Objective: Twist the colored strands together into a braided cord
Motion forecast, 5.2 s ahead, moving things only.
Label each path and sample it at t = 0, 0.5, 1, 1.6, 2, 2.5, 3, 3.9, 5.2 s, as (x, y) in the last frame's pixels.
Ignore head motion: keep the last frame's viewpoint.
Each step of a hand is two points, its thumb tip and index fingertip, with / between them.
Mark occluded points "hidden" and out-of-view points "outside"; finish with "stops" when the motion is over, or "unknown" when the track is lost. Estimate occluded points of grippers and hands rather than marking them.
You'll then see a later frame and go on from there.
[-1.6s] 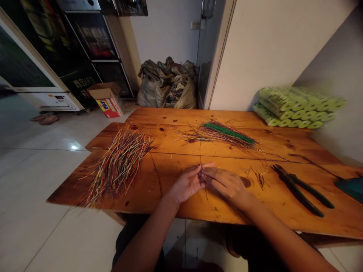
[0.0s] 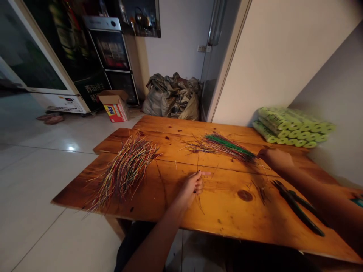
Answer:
thin bunch of colored strands: (198, 177) (197, 176) (202, 175) (199, 174) (195, 173) (194, 173) (193, 174) (205, 171) (232, 206)
left hand: (204, 170)/(210, 174) (204, 170)/(210, 174) (205, 170)/(212, 166) (202, 168)/(209, 163) (199, 166)/(203, 170) (201, 167)/(202, 172) (199, 165)/(194, 179) (203, 167)/(209, 173) (235, 206)/(226, 220)
right hand: (259, 155)/(260, 157) (285, 135)/(290, 143) (294, 127)/(299, 134) (209, 182)/(211, 187) (211, 186)/(213, 194) (255, 159)/(256, 159) unknown

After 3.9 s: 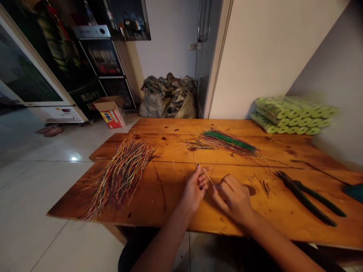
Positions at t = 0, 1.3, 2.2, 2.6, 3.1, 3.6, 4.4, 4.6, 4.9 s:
thin bunch of colored strands: (201, 170) (232, 205) (233, 198) (230, 203) (215, 186) (215, 187) (192, 171) (193, 171) (195, 174)
left hand: (199, 166)/(206, 171) (236, 205)/(227, 221) (230, 197)/(233, 217) (228, 199)/(231, 197) (215, 184)/(217, 185) (215, 185)/(217, 184) (191, 170)/(191, 167) (191, 170)/(192, 167) (195, 173)/(195, 169)
right hand: (216, 188)/(217, 195) (236, 204)/(227, 199) (235, 194)/(231, 200) (231, 206)/(232, 214) (258, 190)/(249, 183) (254, 190)/(247, 184) (236, 240)/(223, 231) (237, 245)/(225, 235) (239, 232)/(230, 227)

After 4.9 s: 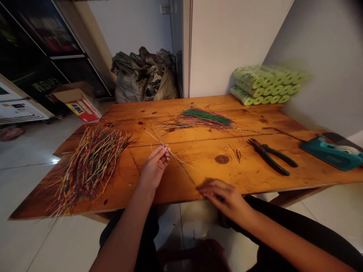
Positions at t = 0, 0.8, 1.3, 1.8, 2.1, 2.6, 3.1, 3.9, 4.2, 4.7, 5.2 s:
thin bunch of colored strands: (167, 150) (192, 163) (193, 165) (193, 169) (192, 167) (187, 159) (185, 158) (187, 161) (188, 162) (185, 162) (182, 158)
left hand: (167, 149)/(167, 146) (194, 165)/(193, 156) (193, 163)/(190, 155) (192, 170)/(195, 165) (192, 166)/(190, 165) (186, 159)/(187, 159) (182, 159)/(184, 158) (183, 160)/(187, 160) (185, 161)/(188, 162) (184, 160)/(185, 160) (180, 158)/(183, 158)
right hand: (208, 193)/(201, 191) (195, 162)/(194, 164) (195, 161)/(192, 161) (196, 171)/(194, 174) (194, 169)/(193, 171) (188, 162)/(189, 164) (190, 159)/(187, 161) (192, 162)/(189, 166) (193, 163)/(188, 165) (189, 162)/(185, 159) (188, 159)/(184, 159)

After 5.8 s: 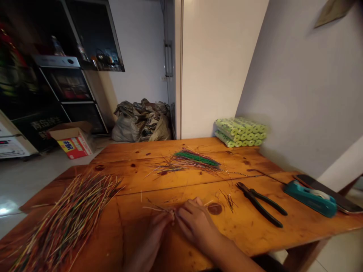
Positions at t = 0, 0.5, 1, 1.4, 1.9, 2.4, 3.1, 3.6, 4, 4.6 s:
right hand: (179, 216)/(178, 221) (183, 207)/(182, 212) (180, 211)/(179, 215) (180, 210)/(179, 214) (180, 211)/(179, 215) (180, 210)/(182, 217) (183, 216)/(181, 217) (181, 214)/(178, 206) (182, 206)/(178, 212) (179, 216)/(180, 221)

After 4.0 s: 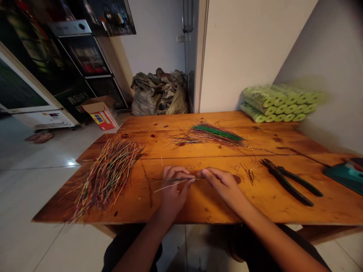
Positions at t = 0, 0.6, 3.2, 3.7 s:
left hand: (191, 178)/(193, 178) (194, 180)/(196, 181) (250, 232)/(235, 231) (254, 222)/(242, 222)
right hand: (203, 172)/(198, 177) (200, 179)/(199, 184) (234, 149)/(232, 147) (238, 148)/(237, 148)

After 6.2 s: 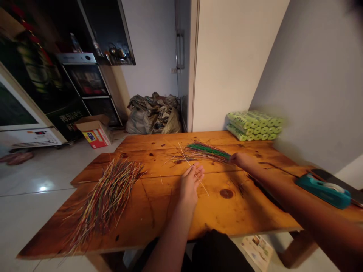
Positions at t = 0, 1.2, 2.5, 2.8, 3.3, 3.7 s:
left hand: (195, 167)/(197, 164) (192, 165)/(195, 159) (201, 166)/(203, 177) (196, 163)/(196, 171) (196, 165)/(198, 170) (199, 166)/(199, 174)

